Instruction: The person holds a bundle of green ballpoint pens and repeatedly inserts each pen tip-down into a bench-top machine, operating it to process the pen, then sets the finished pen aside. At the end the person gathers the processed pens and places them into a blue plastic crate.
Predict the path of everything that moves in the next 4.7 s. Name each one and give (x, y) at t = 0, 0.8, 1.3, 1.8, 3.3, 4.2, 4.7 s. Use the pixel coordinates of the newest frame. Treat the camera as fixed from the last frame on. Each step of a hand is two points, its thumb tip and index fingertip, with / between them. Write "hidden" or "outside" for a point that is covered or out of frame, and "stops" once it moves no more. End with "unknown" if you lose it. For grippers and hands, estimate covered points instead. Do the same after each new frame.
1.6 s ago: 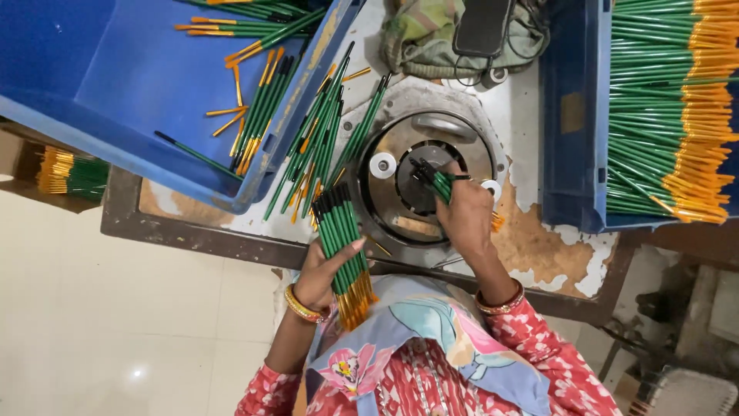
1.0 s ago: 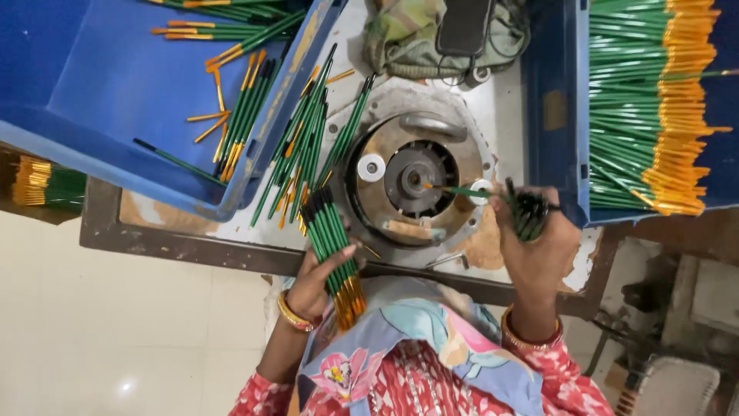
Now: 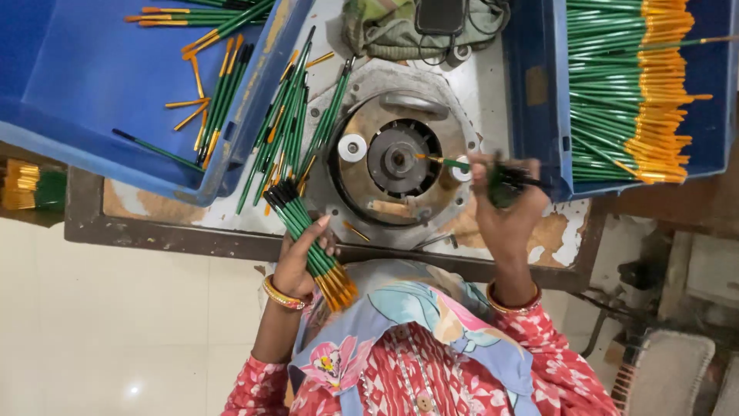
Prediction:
bundle of green brushes with orange tips: (308, 243) (322, 243) (300, 249) (193, 39) (133, 23) (46, 25) (317, 204)
small bunch of green brushes: (505, 183) (590, 125) (609, 70) hidden hidden hidden hidden
left hand: (322, 226)/(320, 224) (344, 232)/(333, 212) (327, 238)/(318, 213) (213, 49)/outside (187, 8)/outside outside (308, 160)/(302, 140)
right hand: (475, 165)/(489, 165) (572, 143)/(613, 115) (579, 83)/(600, 43) (607, 131)/(619, 126) (602, 138)/(593, 152) (597, 144)/(591, 151) (341, 193)/(351, 139)

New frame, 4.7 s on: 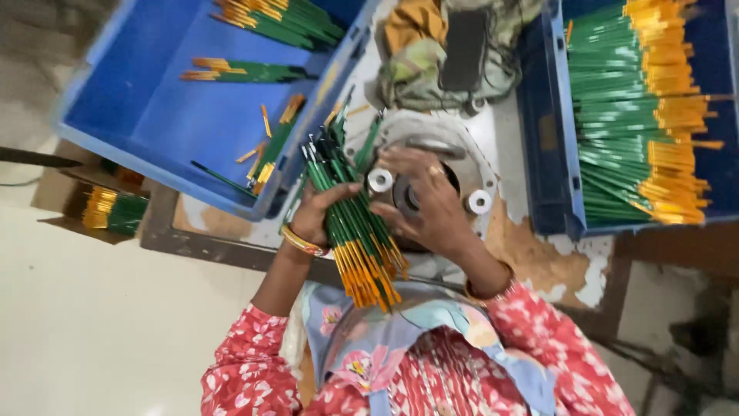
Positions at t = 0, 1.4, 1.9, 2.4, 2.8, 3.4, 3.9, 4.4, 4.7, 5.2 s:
bundle of green brushes with orange tips: (352, 220) (352, 275) (352, 273) (360, 269) (349, 281) (351, 276) (340, 264) (351, 276) (354, 275) (347, 261)
small bunch of green brushes: hidden (440, 194) (445, 191) (425, 232) (441, 198) (438, 190) (518, 204) (446, 196) (437, 191) (508, 191)
left hand: (348, 182)/(343, 166) (366, 254)/(359, 228) (363, 250)/(355, 228) (389, 269)/(376, 232) (360, 254)/(353, 233) (361, 253)/(350, 224) (351, 236)/(344, 228) (363, 251)/(356, 234) (369, 254)/(360, 231) (365, 245)/(352, 222)
right hand: (374, 207)/(384, 162) (438, 196)/(438, 190) (435, 190)/(442, 188) (439, 235)/(436, 228) (440, 203)/(443, 192) (434, 195)/(436, 185) (498, 207)/(500, 205) (446, 203)/(447, 187) (437, 199)/(435, 187) (478, 204)/(490, 201)

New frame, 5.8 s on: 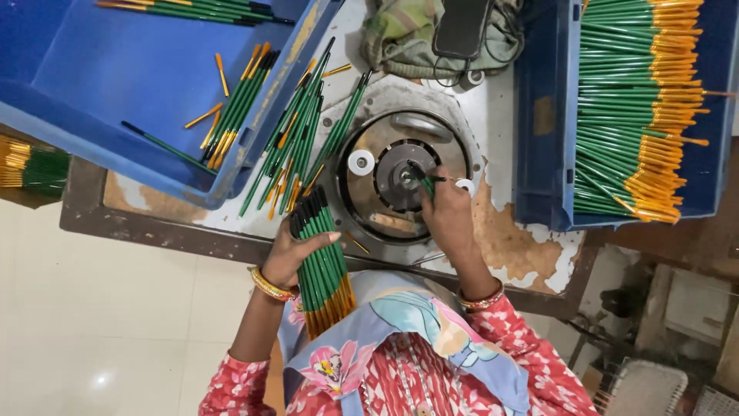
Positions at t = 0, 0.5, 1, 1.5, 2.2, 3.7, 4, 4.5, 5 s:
bundle of green brushes with orange tips: (321, 263) (336, 261) (321, 265) (321, 259) (323, 264) (313, 257) (314, 255) (339, 250) (321, 253)
small bunch of green brushes: (427, 181) (390, 236) (424, 185) (422, 182) (477, 209) (425, 184) (420, 184) (390, 236) (427, 182)
left hand: (332, 236)/(323, 212) (361, 258)/(333, 213) (334, 238)/(328, 218) (332, 239)/(322, 212) (330, 226)/(329, 213) (323, 231)/(315, 206) (327, 227)/(319, 208) (357, 262)/(353, 220) (334, 231)/(324, 196)
right hand: (421, 187)/(427, 175) (373, 244)/(382, 217) (428, 193)/(432, 174) (424, 188)/(427, 170) (460, 196)/(470, 182) (423, 196)/(422, 170) (417, 193)/(426, 169) (393, 248)/(396, 234) (427, 195)/(426, 169)

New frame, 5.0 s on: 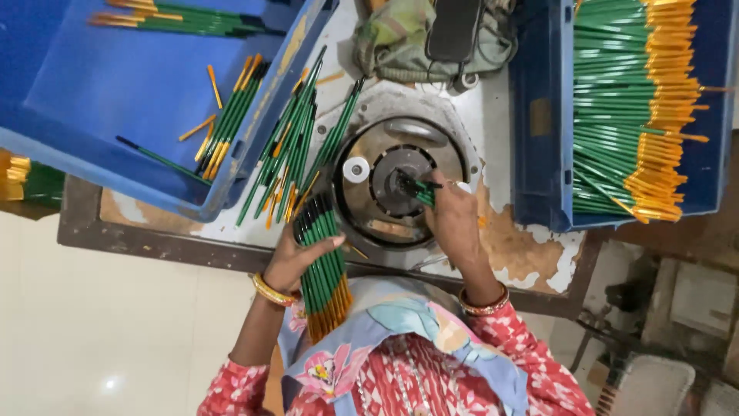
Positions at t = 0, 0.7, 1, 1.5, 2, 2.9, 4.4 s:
bundle of green brushes with orange tips: (321, 266) (329, 266) (320, 265) (320, 274) (340, 272) (322, 272) (329, 270)
small bunch of green brushes: (425, 192) (392, 238) (481, 214) (414, 194) (399, 248) (417, 194) (445, 207)
left hand: (334, 243)/(323, 208) (354, 259)/(325, 218) (345, 249)/(333, 219) (332, 253)/(327, 235) (363, 278)/(350, 233) (334, 250)/(329, 225) (344, 253)/(325, 213)
right hand: (425, 204)/(424, 179) (404, 231)/(409, 215) (445, 221)/(456, 205) (413, 203)/(419, 183) (392, 240)/(402, 227) (416, 197)/(423, 175) (419, 209)/(427, 193)

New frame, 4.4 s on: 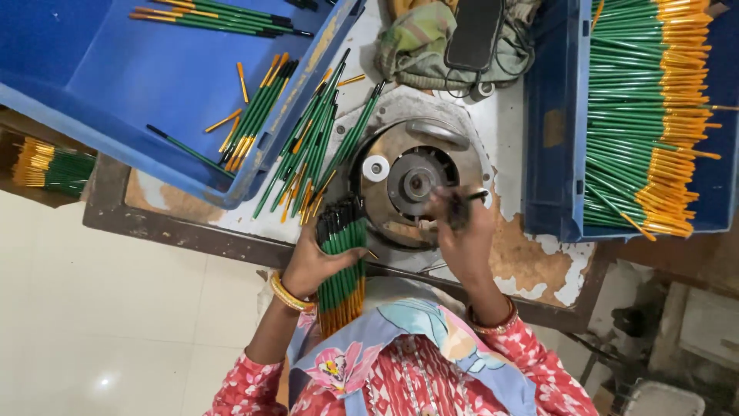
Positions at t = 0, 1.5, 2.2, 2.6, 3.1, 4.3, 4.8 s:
bundle of green brushes with orange tips: (342, 263) (342, 263) (325, 258) (328, 261) (325, 259) (328, 262) (355, 251)
small bunch of green brushes: (458, 209) (432, 240) (434, 199) (463, 213) (624, 180) hidden hidden
small bunch of green brushes: hidden hidden hidden hidden hidden (435, 187) (392, 233)
left hand: (357, 248)/(341, 209) (372, 258)/(370, 223) (335, 239)/(330, 229) (342, 246)/(338, 227) (337, 239)/(331, 224) (336, 233)/(333, 223) (374, 265)/(366, 221)
right hand: (432, 211)/(442, 195) (422, 250)/(432, 231) (430, 206)/(436, 183) (473, 216)/(480, 188) (583, 172)/(595, 156) (425, 188)/(431, 186) (408, 226)/(410, 217)

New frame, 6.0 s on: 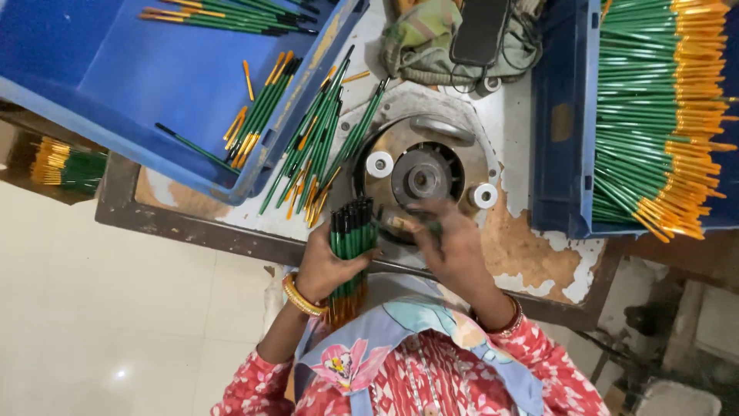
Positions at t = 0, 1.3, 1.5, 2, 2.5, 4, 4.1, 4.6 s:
bundle of green brushes with orange tips: (349, 257) (343, 259) (347, 256) (330, 251) (332, 261) (360, 253) (344, 254) (326, 252)
small bunch of green brushes: (425, 226) (439, 225) (436, 223) (442, 189) (435, 186) (402, 242) (464, 217) (437, 187)
left hand: (374, 255)/(365, 228) (368, 255)/(356, 223) (374, 255)/(364, 219) (339, 230)/(337, 224) (350, 247)/(343, 235) (379, 270)/(372, 228) (367, 243)/(355, 222) (337, 229)/(335, 224)
right hand: (415, 212)/(421, 203) (439, 208)/(436, 206) (431, 232)/(436, 217) (443, 202)/(448, 182) (434, 200)/(433, 175) (395, 252)/(408, 237) (444, 220)/(458, 210) (436, 206)/(439, 184)

